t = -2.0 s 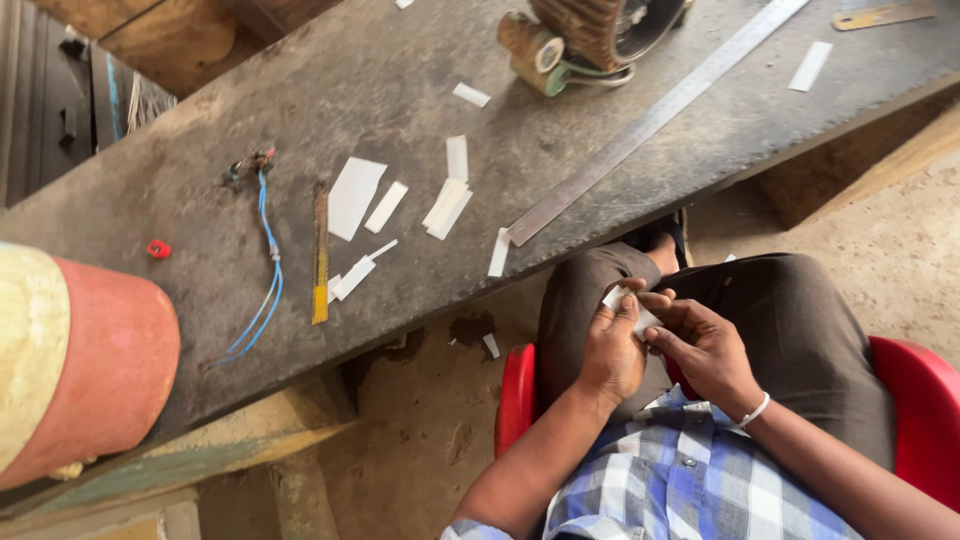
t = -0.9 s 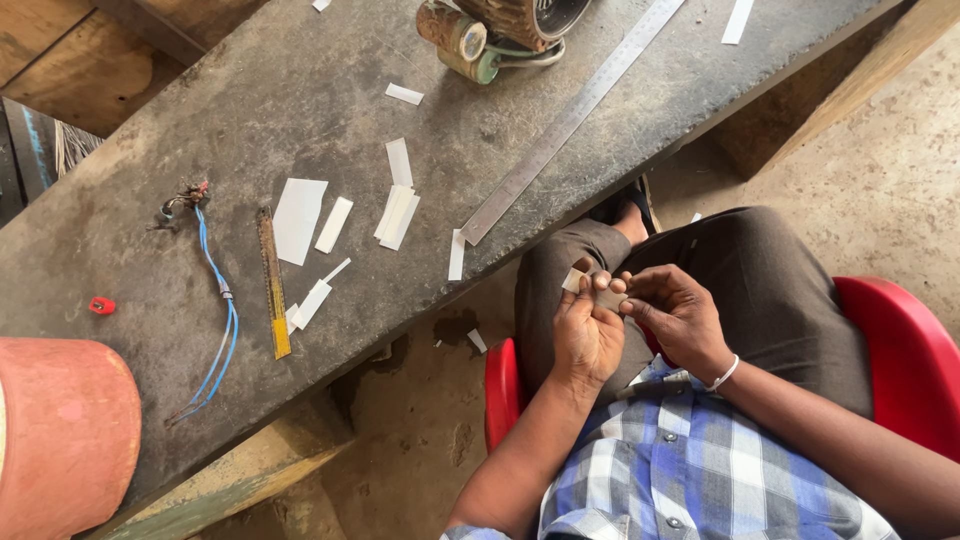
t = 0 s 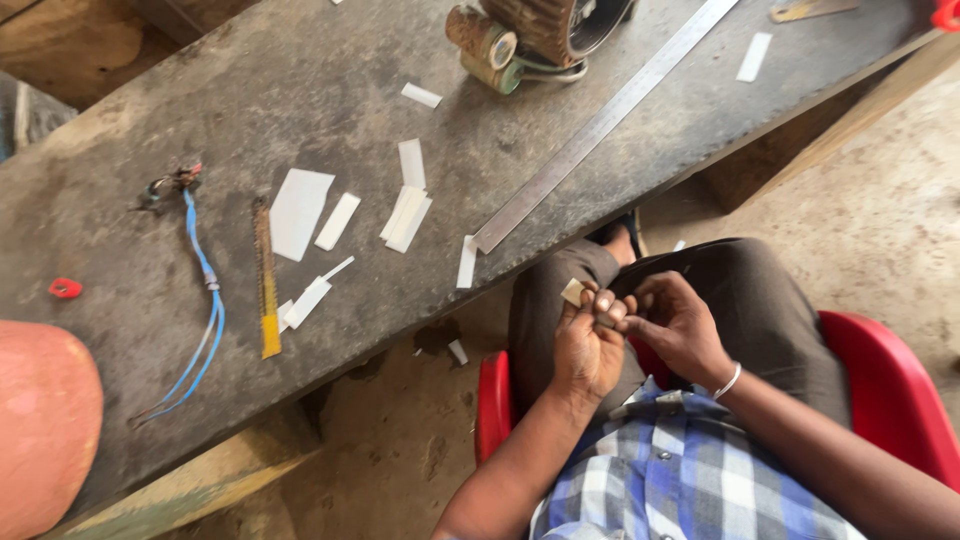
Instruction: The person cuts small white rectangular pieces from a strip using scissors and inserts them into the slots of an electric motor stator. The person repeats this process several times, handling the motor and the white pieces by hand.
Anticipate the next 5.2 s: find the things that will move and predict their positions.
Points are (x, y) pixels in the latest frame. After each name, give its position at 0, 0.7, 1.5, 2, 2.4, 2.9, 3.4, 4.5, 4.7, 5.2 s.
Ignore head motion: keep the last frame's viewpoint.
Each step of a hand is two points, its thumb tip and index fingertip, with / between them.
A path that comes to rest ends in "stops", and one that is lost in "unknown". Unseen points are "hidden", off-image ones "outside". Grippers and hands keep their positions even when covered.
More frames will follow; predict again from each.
orange-handled scissors: (946, 15) outside (719, 371) (712, 373) (710, 371) (714, 372) (827, 264) (879, 27) stops
white rectangular paper piece: (607, 318) (626, 322) (646, 325) (651, 329) (650, 330) (653, 331) hidden (673, 272) (672, 285) (679, 275)
white rectangular paper piece: (573, 291) hidden hidden hidden hidden hidden hidden (624, 274) (519, 160) (426, 88)
left hand: (589, 290)/(596, 289) (610, 293)/(615, 293) (647, 331)/(661, 341) (658, 335)/(660, 351) (656, 335)/(659, 349) (657, 338)/(663, 355) (656, 338)/(666, 346) (623, 278)/(620, 270) (528, 176)/(517, 167) (481, 277)/(475, 241)
right hand: (617, 324)/(631, 293) (953, 8)/outside (743, 413)/(722, 385) (730, 417)/(720, 388) (729, 416)/(715, 390) (733, 416)/(723, 396) (824, 313)/(800, 294) (696, 265)/(690, 259) (677, 268)/(672, 269) (682, 259)/(676, 258)

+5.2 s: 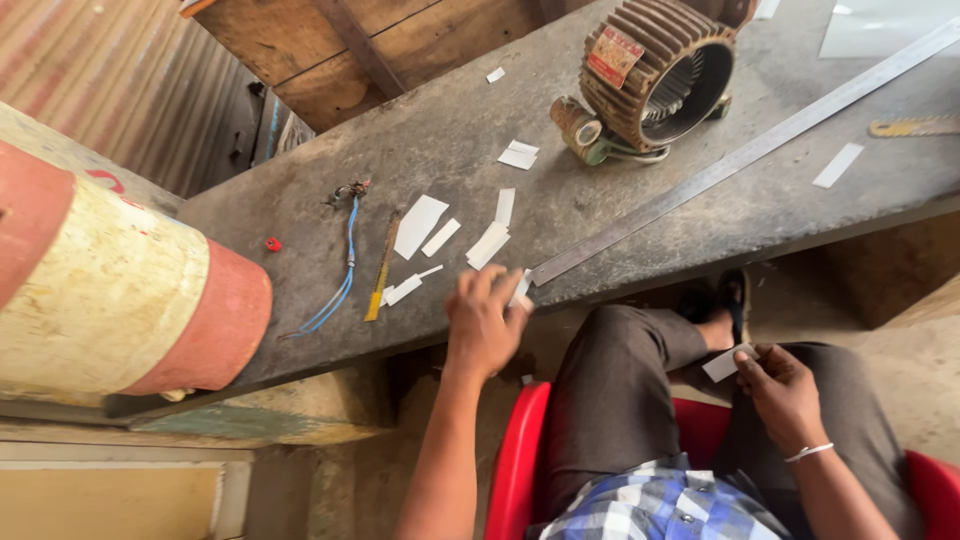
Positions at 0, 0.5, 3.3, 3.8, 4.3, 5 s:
white rectangular paper piece: (727, 363) (729, 376) hidden hidden hidden (670, 399)
narrow white paper strip: (522, 287) (487, 199) hidden hidden hidden (474, 170)
left hand: (518, 306)/(519, 277) (478, 207)/(483, 180) unknown

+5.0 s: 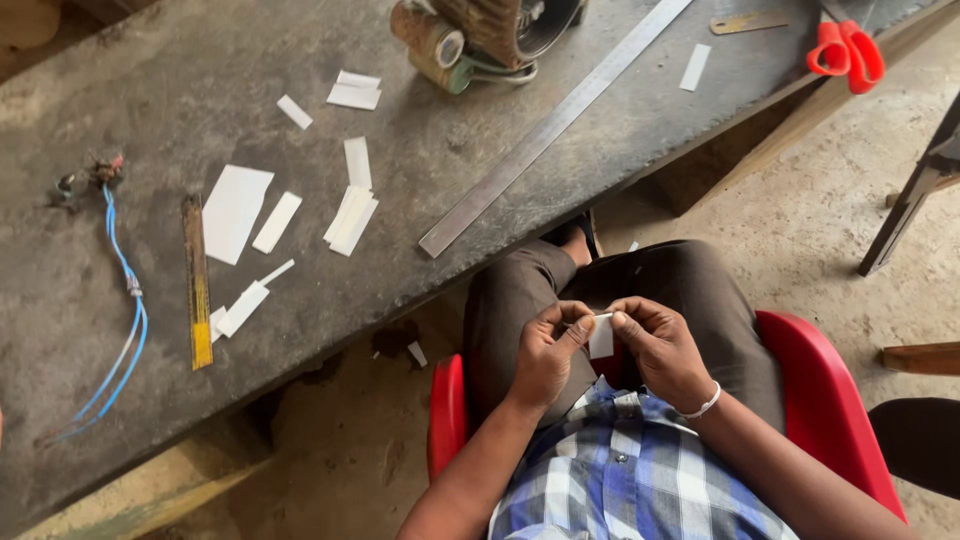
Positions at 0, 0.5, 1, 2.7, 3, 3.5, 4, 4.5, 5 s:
left hand: (589, 319)/(593, 318) (596, 323)/(595, 321) (580, 319)/(580, 320) (549, 307)/(559, 299) (587, 322)/(584, 302) (599, 320)/(601, 310) (603, 326)/(599, 316) (606, 334)/(604, 322) (601, 342)/(599, 337)
right hand: (617, 317)/(607, 315) (611, 320)/(604, 322) (599, 336)/(596, 323) (635, 459)/(609, 431) (598, 331)/(593, 305) (604, 327)/(606, 325) (611, 331)/(607, 322) (616, 327)/(613, 323) (613, 337)/(608, 336)

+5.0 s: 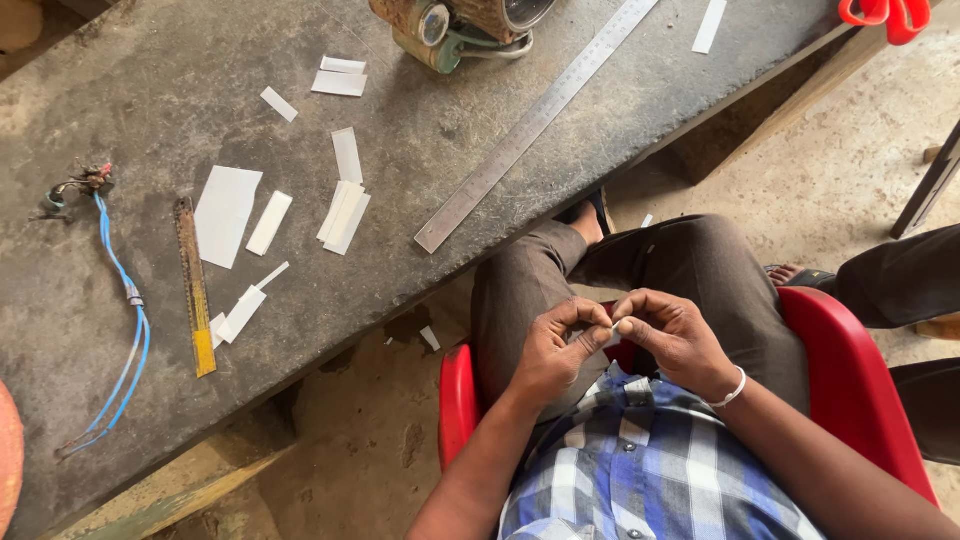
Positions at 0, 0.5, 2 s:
white rectangular paper piece: (612, 334) (613, 337) (400, 234)
long steel ruler: (559, 94) (559, 94) (585, 44)
left hand: (609, 330)/(607, 324) (608, 325)/(609, 322) (461, 263)/(433, 221)
right hand: (621, 323)/(617, 322) (622, 320)/(618, 324) (443, 213)/(416, 207)

